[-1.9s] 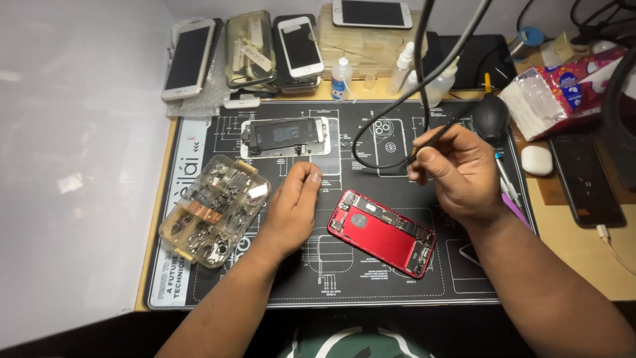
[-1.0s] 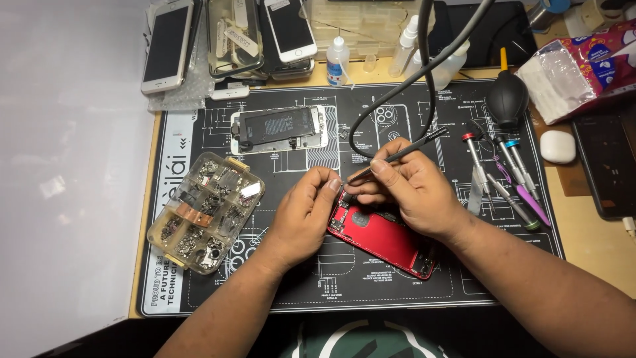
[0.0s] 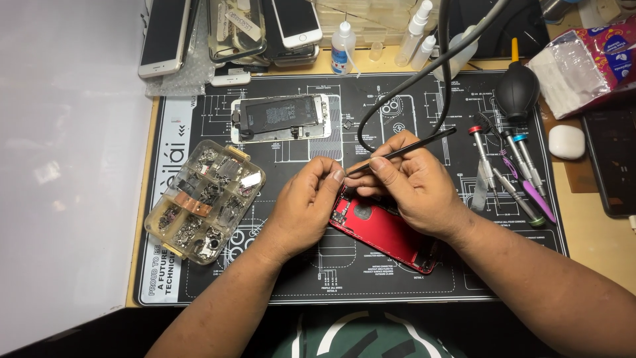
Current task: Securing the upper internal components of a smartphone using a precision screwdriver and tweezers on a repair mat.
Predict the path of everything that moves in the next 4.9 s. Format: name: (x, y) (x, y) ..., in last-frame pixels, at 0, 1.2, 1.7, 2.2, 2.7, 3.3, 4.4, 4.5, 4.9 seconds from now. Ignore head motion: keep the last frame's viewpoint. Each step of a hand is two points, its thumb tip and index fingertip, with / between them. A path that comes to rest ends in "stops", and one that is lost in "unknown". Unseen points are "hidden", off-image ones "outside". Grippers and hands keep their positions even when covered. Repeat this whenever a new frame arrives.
black tweezers: (401, 151) (403, 153) (385, 173) (374, 187) (375, 194) (377, 192) (371, 198) stops
left hand: (333, 173)/(339, 183) (328, 169)/(336, 176) (323, 168)/(329, 172) (309, 206)/(318, 204) (313, 224)/(318, 219) (324, 235)/(329, 223) (311, 222)/(323, 223) stops
right hand: (373, 159)/(370, 157) (374, 159)/(372, 157) (355, 185)/(355, 187) (343, 202)/(345, 205) stops

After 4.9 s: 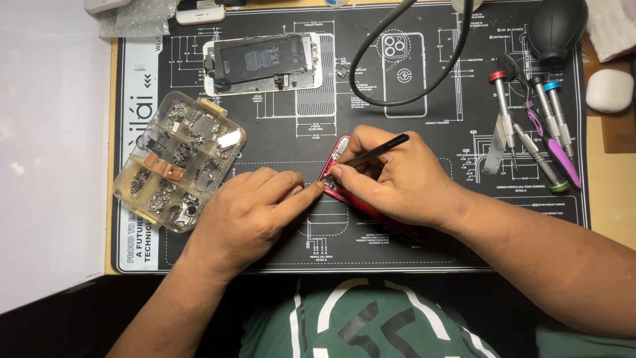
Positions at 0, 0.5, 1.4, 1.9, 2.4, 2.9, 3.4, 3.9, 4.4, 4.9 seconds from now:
black tweezers: (370, 155) (367, 158) (369, 155) (370, 153) (348, 163) (340, 156) (346, 158) (354, 160) (347, 158) (349, 159)
left hand: (297, 188)/(312, 188) (298, 188)/(314, 185) (299, 189)/(316, 186) (298, 188)/(314, 189) (291, 190)/(307, 189) (295, 190)/(311, 185) (297, 191)/(313, 186) (306, 191)/(314, 189) stops

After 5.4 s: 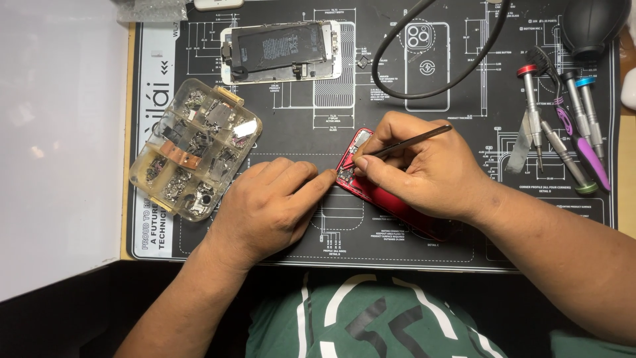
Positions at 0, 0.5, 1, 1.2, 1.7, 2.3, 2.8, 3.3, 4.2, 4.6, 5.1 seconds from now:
black tweezers: (399, 146) outside (508, 107) (501, 123) stops
silver screwdriver with red cap: (533, 103) (533, 103) (533, 103) (533, 103) (563, 92) outside (558, 36) (536, 41) (601, 103) (593, 89) (546, 87)
left hand: (320, 187)/(334, 174) (304, 167)/(314, 154) (289, 157)/(294, 138) (288, 154)/(287, 127) (290, 157)/(292, 130) (290, 160)/(292, 133) (290, 159)/(292, 133) (289, 159)/(291, 133) (393, 183)/(397, 152) (428, 125)/(431, 113) (422, 125)/(426, 122)
right hand: (363, 159)/(368, 157) (557, 89)/(587, 78) (544, 130)/(471, 82) (550, 136)/(471, 92) (529, 106)/(557, 123) (622, 24)/outside (484, 72)/(482, 63) (479, 72)/(481, 64) (494, 126)/(494, 116) (488, 115)/(479, 94) (479, 111)/(473, 95)

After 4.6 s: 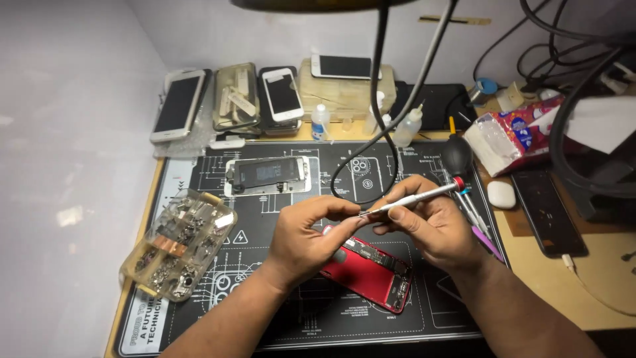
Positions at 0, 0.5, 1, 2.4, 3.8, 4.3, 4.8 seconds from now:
silver screwdriver with red cap: (415, 197) (411, 198) (417, 202) (418, 205) (343, 246) stops
left hand: (359, 218)/(359, 211) (356, 218)/(357, 216) (357, 220)/(358, 219) (356, 221)/(357, 221) (297, 279)/(306, 269) (299, 278)/(305, 270) (304, 275)/(305, 271)
right hand: (394, 211)/(388, 200) (391, 210)/(387, 201) (395, 212)/(392, 204) (395, 215)/(393, 207) (321, 255)/(320, 253) (321, 262)/(321, 260) (321, 261)/(321, 257)

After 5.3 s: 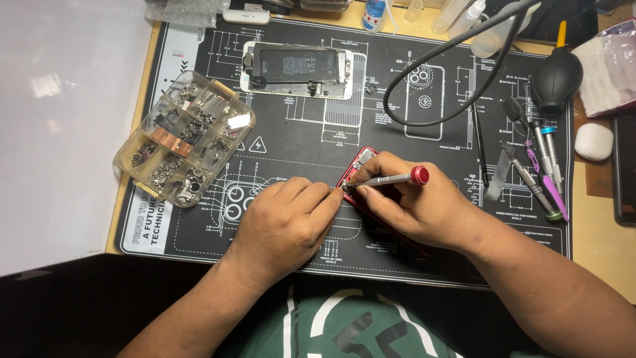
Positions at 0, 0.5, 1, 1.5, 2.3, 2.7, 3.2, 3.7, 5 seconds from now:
silver screwdriver with red cap: (388, 180) (378, 177) (363, 164) (352, 173) (355, 169) (360, 166) (373, 158) (371, 158) (390, 146)
right hand: (361, 189)/(360, 185) (357, 188)/(359, 178) (350, 185)/(371, 125) (348, 184)/(354, 164) (361, 173)/(355, 143) (349, 171)/(354, 146) (366, 173)/(384, 125) (365, 174)/(378, 126) (371, 155)/(394, 124)

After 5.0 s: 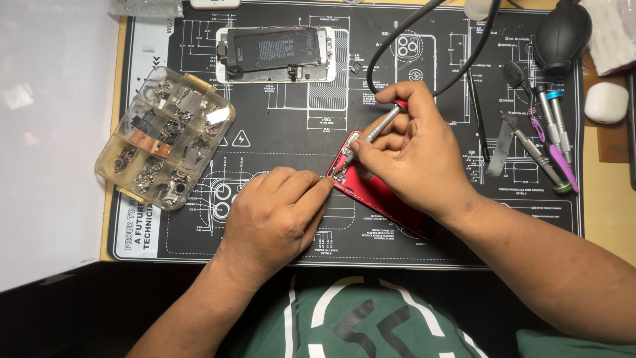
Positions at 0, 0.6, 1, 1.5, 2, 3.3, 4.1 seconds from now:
silver screwdriver with red cap: (376, 130) (378, 128) (376, 133) (376, 138) (388, 126) (380, 140) (573, 31)
left hand: (322, 188)/(326, 183) (324, 188)/(328, 182) (323, 189)/(327, 181) (323, 190)/(328, 180) (322, 190)/(328, 181) (321, 188)/(317, 182) (314, 129)/(318, 121)
right hand: (357, 142)/(379, 106) (357, 143)/(377, 100) (355, 154)/(377, 104) (360, 153)/(377, 106) (364, 147)/(390, 93) (358, 164)/(386, 102) (529, 45)/(580, 10)

